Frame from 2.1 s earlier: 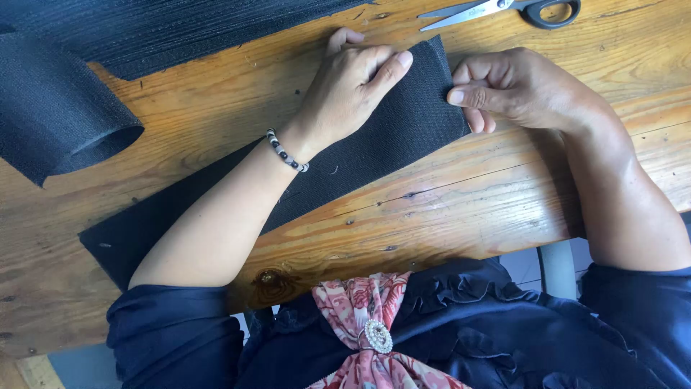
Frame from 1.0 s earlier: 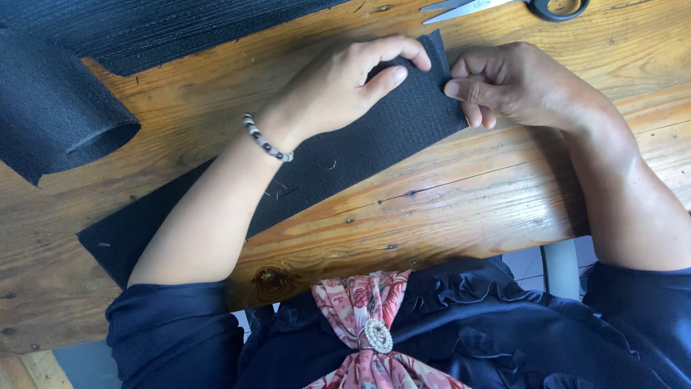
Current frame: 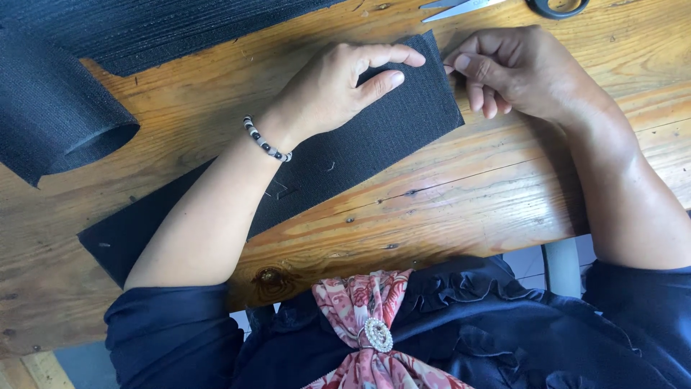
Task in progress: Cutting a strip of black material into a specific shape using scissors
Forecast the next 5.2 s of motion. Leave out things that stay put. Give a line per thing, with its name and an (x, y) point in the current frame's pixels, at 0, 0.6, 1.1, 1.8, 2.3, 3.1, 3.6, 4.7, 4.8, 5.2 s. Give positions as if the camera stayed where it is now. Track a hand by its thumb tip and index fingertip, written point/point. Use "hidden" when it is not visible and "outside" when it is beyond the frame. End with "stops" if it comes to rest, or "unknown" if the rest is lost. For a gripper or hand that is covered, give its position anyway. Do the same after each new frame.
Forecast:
flat black fabric strip: (308, 160) (308, 160) (307, 161) (305, 162) (294, 177) (289, 189) (288, 190) (292, 189) stops
left hand: (399, 78)/(421, 60) (400, 80)/(424, 61) (399, 80)/(423, 62) (400, 80)/(421, 62) (378, 92)/(398, 71) (365, 105)/(383, 81) (366, 103)/(383, 82) (374, 113)/(390, 91) (377, 114)/(393, 92) (382, 118)/(394, 97)
right hand: (455, 59)/(452, 79) (446, 61)/(458, 74) (475, 28)/(478, 36) (545, 19)/(567, 1) outside/(571, 4) outside (444, 63)/(434, 64) (415, 77)/(425, 98) stops

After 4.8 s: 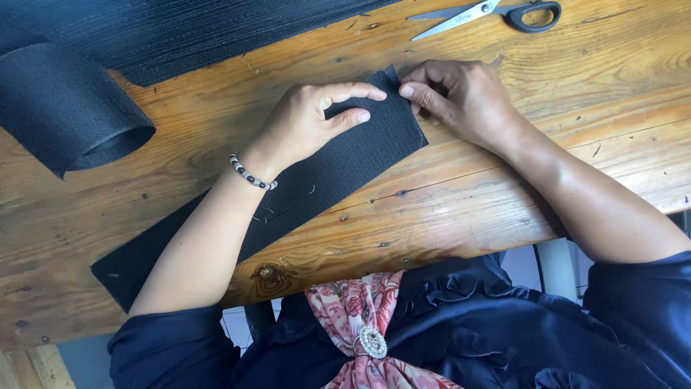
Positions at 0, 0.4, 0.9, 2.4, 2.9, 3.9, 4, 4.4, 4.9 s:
flat black fabric strip: (293, 187) (293, 186) (293, 185) (282, 187) (282, 186) (282, 184) (280, 183) (275, 178) (275, 179)
left hand: (369, 117)/(383, 97) (373, 120)/(384, 101) (370, 112)/(382, 99) (349, 107)/(362, 90) (350, 106)/(361, 88) (347, 105)/(359, 87) (346, 104)/(358, 86) (339, 96)/(348, 78) (339, 95)/(348, 77)
right hand: (402, 88)/(412, 102) (403, 86)/(411, 100) (405, 84)/(414, 102) (400, 123)/(410, 125) (402, 116)/(410, 125) (472, 38)/(474, 37) (509, 20)/(511, 16) (557, 22)/(566, 10) (550, 28)/(535, 5)

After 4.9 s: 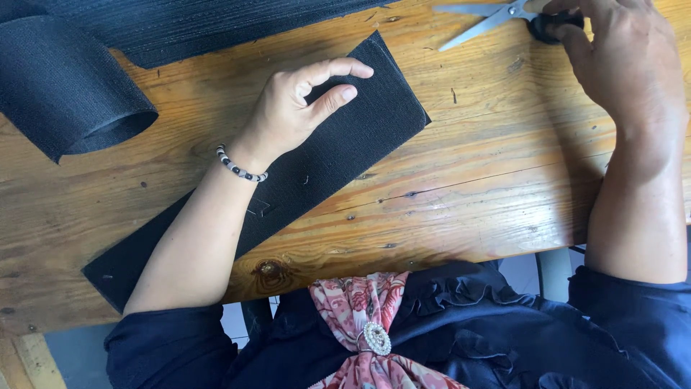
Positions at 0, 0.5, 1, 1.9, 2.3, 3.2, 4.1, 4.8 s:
flat black fabric strip: (283, 175) (283, 174) (282, 175) (279, 176) (276, 176) (264, 177) stops
black-handled scissors: (515, 11) (512, 13) (506, 24) (483, 35) (459, 86) (416, 114) (421, 110) (422, 109)
left hand: (354, 92)/(365, 73) (354, 90)/(366, 73) (355, 92)/(365, 73) (334, 81)/(345, 59) (330, 79)/(341, 58) (308, 68)/(318, 47) (309, 71)/(318, 49) (312, 73)/(321, 51)
right hand: (570, 34)/(556, 9) (564, 41)/(577, 22) (548, 51)/(554, 10) (524, 66)/(527, 37) (472, 135)/(461, 103) (431, 171)/(432, 129) (436, 170)/(453, 122) (437, 169)/(456, 123)

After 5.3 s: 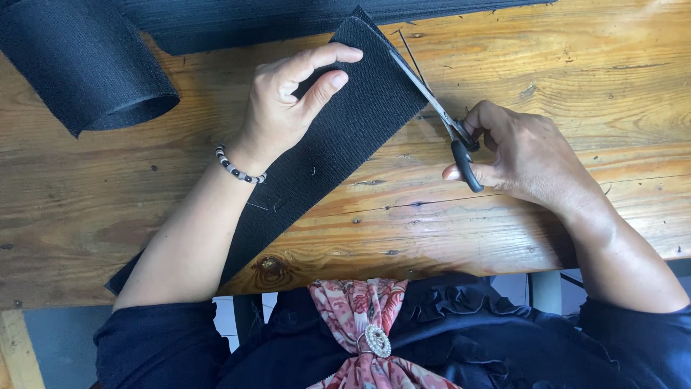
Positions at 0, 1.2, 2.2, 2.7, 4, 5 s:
left hand: (344, 76)/(354, 57) (344, 77)/(354, 61) (347, 78)/(354, 67) (346, 77)/(355, 66) (346, 80)/(355, 70) (348, 81)/(355, 73)

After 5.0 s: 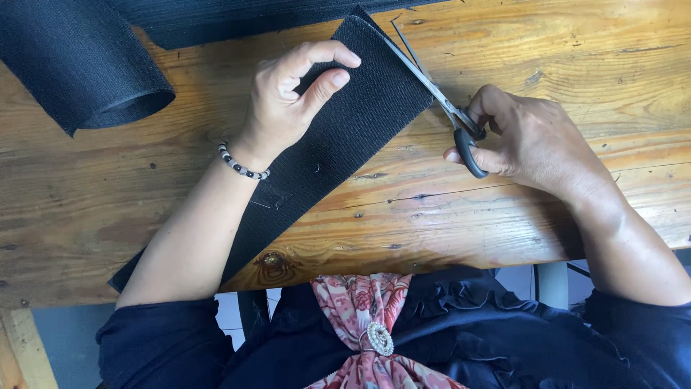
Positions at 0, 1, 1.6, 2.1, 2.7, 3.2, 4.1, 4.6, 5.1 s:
black-handled scissors: (449, 106) (449, 105) (449, 105) (446, 103) (457, 91) (449, 83) (444, 95) stops
right hand: (453, 160)/(479, 128) (452, 158)/(480, 126) (449, 156)/(483, 123) (447, 157)/(480, 120) (455, 146)/(485, 110) (457, 144)/(483, 99) (452, 149)/(477, 109) stops

